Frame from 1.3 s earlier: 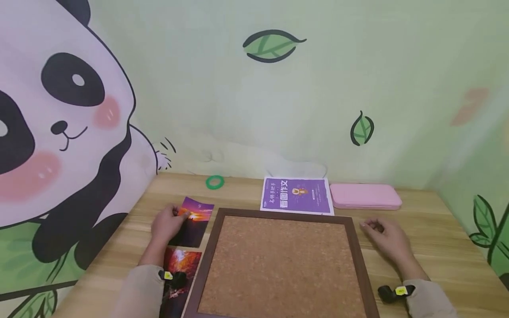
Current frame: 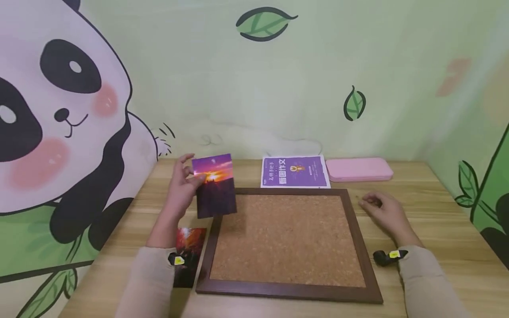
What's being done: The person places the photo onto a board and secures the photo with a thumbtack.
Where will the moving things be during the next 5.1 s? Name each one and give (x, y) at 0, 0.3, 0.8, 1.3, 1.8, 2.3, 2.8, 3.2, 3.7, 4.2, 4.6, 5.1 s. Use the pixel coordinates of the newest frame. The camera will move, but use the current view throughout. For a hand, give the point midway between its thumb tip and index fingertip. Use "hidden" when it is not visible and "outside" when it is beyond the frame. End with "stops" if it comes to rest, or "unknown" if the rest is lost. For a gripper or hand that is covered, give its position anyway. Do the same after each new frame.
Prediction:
purple sunset photo: (215, 185) (242, 218) (248, 234) stops
small metal thumbtack: hidden hidden hidden (331, 183) (245, 206) (252, 211) stops
left hand: (201, 166) (232, 195) (239, 205) stops
right hand: (351, 196) (350, 197) (350, 195) (326, 180) (240, 200) (246, 207) (247, 207) (247, 206) stops

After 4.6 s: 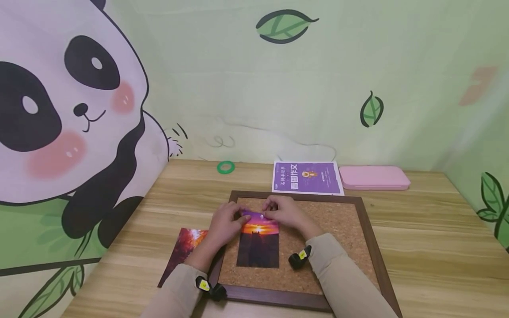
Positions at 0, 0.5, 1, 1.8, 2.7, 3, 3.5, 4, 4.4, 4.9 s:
purple sunset photo: (259, 239) (261, 241) (276, 243) stops
red autumn forest photo: (182, 254) (182, 254) (182, 254) (204, 219) stops
left hand: (247, 210) (247, 209) (211, 207) (203, 197) stops
right hand: (260, 208) (261, 207) (261, 207) (260, 203) (379, 194) (363, 198) stops

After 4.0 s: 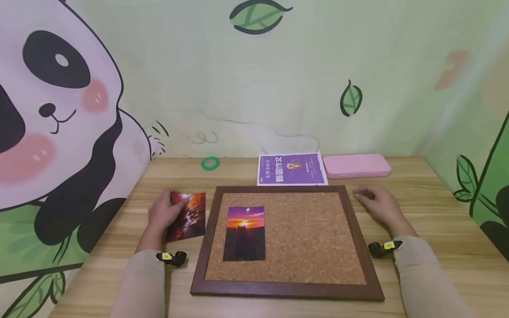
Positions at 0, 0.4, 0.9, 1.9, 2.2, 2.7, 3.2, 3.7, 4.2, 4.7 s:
red autumn forest photo: (187, 216) (188, 217) (188, 217) (185, 211) (201, 192) (299, 221) (294, 230) stops
small metal thumbtack: hidden hidden hidden hidden hidden hidden hidden (356, 179) (287, 184) (291, 206)
left hand: (185, 193) (185, 193) (185, 193) (180, 185) (197, 168) (282, 190) (279, 202) (279, 203) stops
right hand: (345, 190) (344, 189) (346, 190) (348, 189) (348, 189) (350, 188) (352, 186) (345, 178) (284, 186) (285, 203)

